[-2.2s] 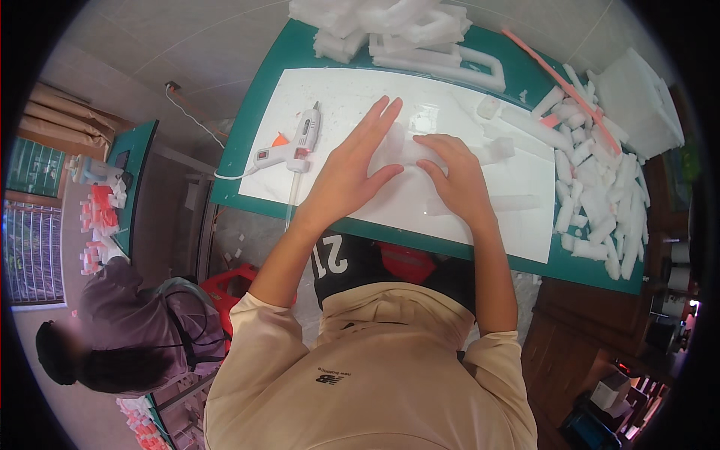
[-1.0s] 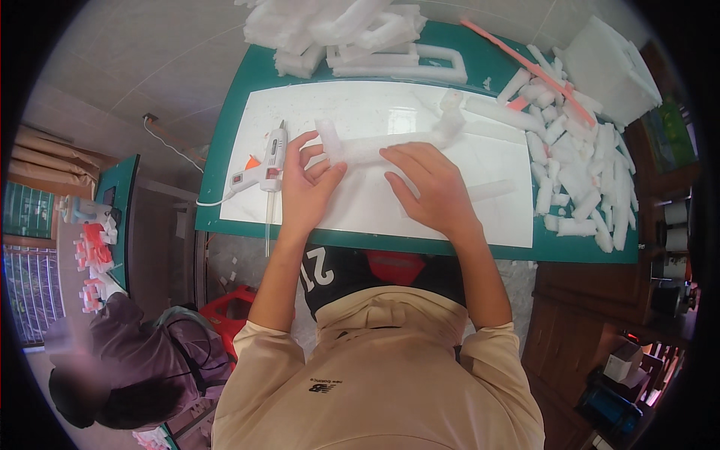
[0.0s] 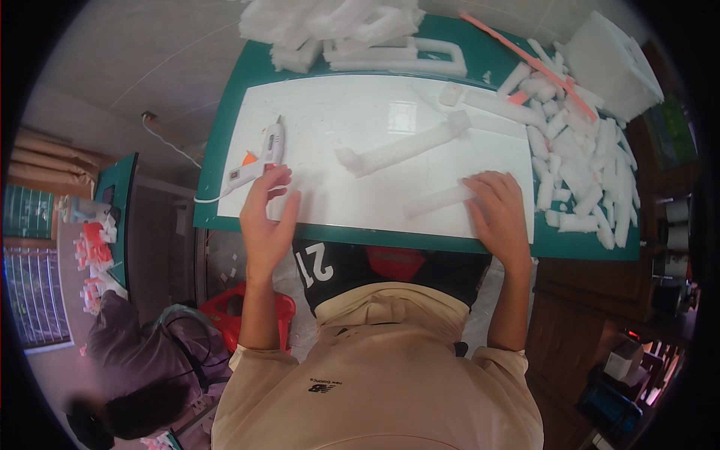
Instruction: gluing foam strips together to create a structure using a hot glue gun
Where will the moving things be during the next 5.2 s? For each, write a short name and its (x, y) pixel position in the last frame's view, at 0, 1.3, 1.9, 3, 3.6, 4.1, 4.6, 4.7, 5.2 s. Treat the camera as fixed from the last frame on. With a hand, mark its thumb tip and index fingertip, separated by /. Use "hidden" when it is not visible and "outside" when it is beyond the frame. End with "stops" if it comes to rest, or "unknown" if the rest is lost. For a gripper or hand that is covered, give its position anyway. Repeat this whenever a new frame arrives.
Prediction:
white hot glue gun: (269, 157) (294, 219) (308, 218) (280, 178) (275, 226) (322, 254) (319, 249) (318, 246) (276, 204)
long white foam strip: (452, 197) (425, 213) (419, 223) (445, 157) (457, 128) (436, 134) (441, 131) (444, 132) (496, 91)
left hand: (293, 197)/(281, 167) (301, 233)/(296, 215) (310, 237)/(307, 220) (273, 194)/(268, 171) (280, 236)/(277, 210) (313, 273)/(316, 250) (312, 268)/(309, 249) (312, 266)/(309, 247) (277, 218)/(272, 198)
right hand: (477, 202)/(472, 183) (442, 214)/(419, 214) (429, 219)/(409, 219) (471, 174)/(459, 150) (457, 136)/(430, 109) (440, 143)/(415, 112) (446, 138)/(419, 111) (448, 138)/(422, 111) (504, 116)/(483, 86)

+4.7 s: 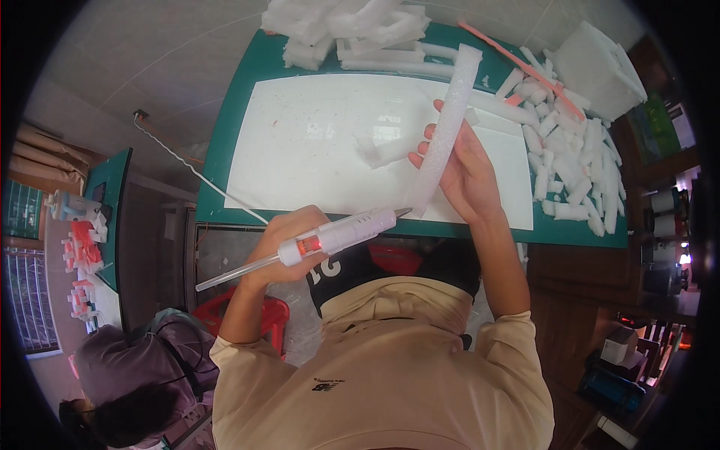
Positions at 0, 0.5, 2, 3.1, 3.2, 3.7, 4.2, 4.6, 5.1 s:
white hot glue gun: (335, 235) (287, 196) (282, 172) stops
white foam strip with end blocks: (403, 150) (403, 150) (421, 137) (411, 143) (412, 141) (429, 138) stops
long white foam strip: (449, 128) (498, 92) (461, 78) (409, 130) (410, 129) (420, 125) (419, 125) (414, 125) (412, 126)
left hand: (328, 255)/(326, 236) (288, 210)/(283, 189) (371, 163)/(355, 137) (379, 165)/(360, 135) (378, 158)/(355, 137) (372, 137)/(346, 138) (369, 138)/(343, 137) stops
right hand: (462, 130)/(435, 107) (511, 111)/(489, 86) (476, 97)/(464, 78) (443, 130)/(428, 114) (442, 131)/(427, 114) (478, 92)/(470, 80) (481, 100)/(470, 95) (478, 99)/(463, 93) (474, 100)/(461, 99)

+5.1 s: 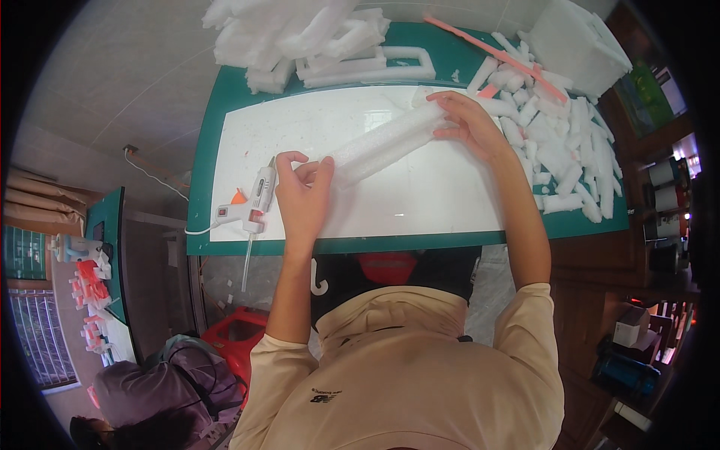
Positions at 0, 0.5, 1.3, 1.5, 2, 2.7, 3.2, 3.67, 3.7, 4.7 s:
right hand: (442, 99)/(429, 100) (441, 98)/(428, 103) (431, 101)/(424, 108) (431, 101)/(424, 109) (431, 107)/(423, 114) (433, 106)/(424, 105) stops

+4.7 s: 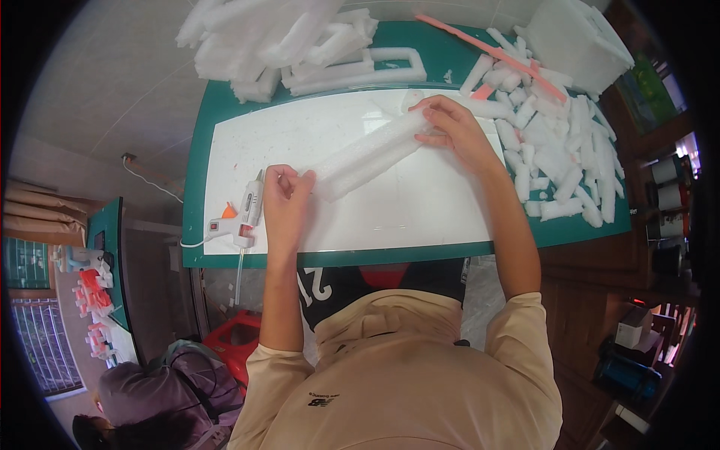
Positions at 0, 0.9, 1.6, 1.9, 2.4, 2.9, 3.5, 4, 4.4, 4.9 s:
white foam strip with end blocks: (375, 165) (375, 166) (375, 168) (372, 166) (374, 169) (376, 167) (375, 167) (370, 157) (357, 145) (368, 176)
long white foam strip: (368, 147) (369, 150) (369, 151) (364, 151) (366, 153) (368, 152) (369, 152) (367, 145) (375, 174) (380, 221)
left hand: (309, 174)/(296, 175) (315, 178)/(300, 178) (311, 179)/(298, 179) (300, 181)/(288, 174) (308, 178)/(295, 168) (308, 177)/(300, 167) (312, 175)/(303, 165) (305, 184)/(280, 162) (308, 214)/(265, 175) (336, 257)/(322, 209)
right hand: (427, 112)/(415, 105) (429, 111)/(418, 98) (428, 115)/(420, 98) (418, 117)/(412, 108) (427, 115)/(423, 111) (430, 113)/(423, 113) (433, 113)/(424, 115) (441, 117)/(427, 104) (444, 142)/(433, 91) (439, 226)/(419, 161)

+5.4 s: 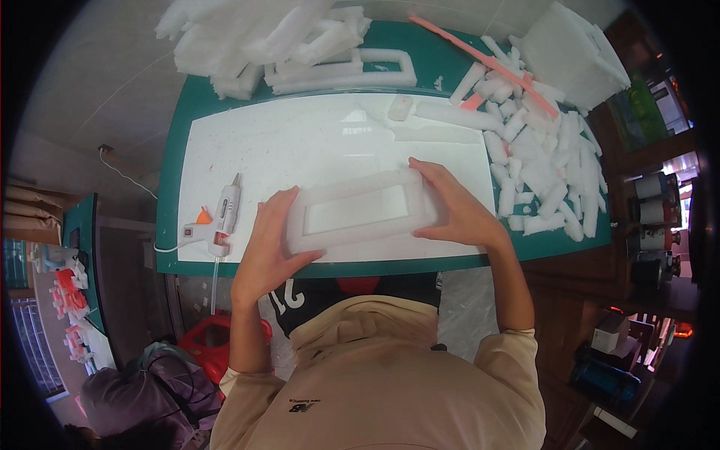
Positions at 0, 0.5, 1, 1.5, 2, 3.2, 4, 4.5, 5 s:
white foam strip with end blocks: (353, 186) (354, 196) (350, 197) (350, 200) (392, 152) (427, 32) (418, 46) stops
long white foam strip: (361, 233) (363, 245) (362, 244) (361, 245) (469, 160) (447, 23) (446, 54) stops
left hand: (313, 255)/(294, 190) (318, 268)/(298, 200) (315, 269)/(299, 199) (313, 271)/(297, 204) (210, 310)/(199, 209) (326, 252)/(326, 241) (322, 251)/(323, 244) (317, 245)/(320, 241) (315, 245)/(317, 240)
right hand: (418, 236)/(411, 165) (427, 245)/(413, 176) (425, 243)/(415, 173) (423, 242)/(412, 175) (484, 259)/(443, 185) (482, 74)/(476, 70) (477, 187)/(479, 165) (536, 232)/(553, 220) (558, 207)/(573, 194)

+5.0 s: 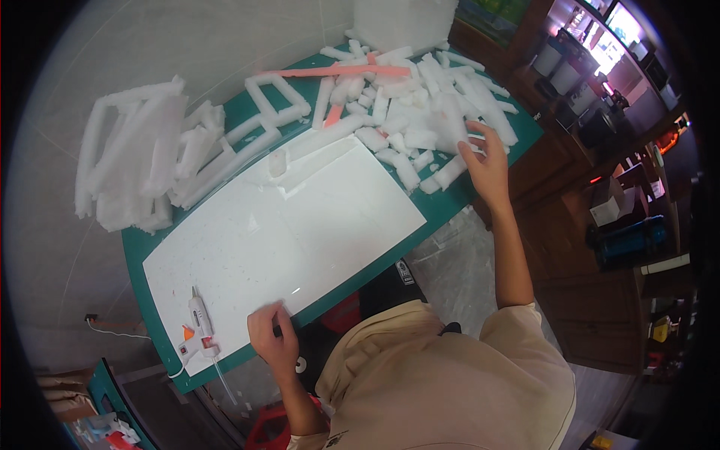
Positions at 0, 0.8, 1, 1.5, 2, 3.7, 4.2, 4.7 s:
pair of white foam strips: (492, 114) (521, 89) (487, 76) (494, 69) (504, 83) (221, 317) (373, 279) (331, 274)
left hand: (280, 311)/(279, 306) (282, 311)/(280, 305) (281, 310)/(280, 305) (286, 311)/(283, 304) (285, 312)/(281, 307) (265, 336)/(261, 326) (330, 321)/(308, 301) (317, 324)/(290, 308)
right hand: (461, 145)/(468, 124) (524, 115)/(529, 111) (490, 101)/(503, 92) (492, 95)/(502, 81) (530, 110)/(518, 106) (451, 229)/(444, 226) (434, 251)/(421, 228) (479, 133)/(482, 116)

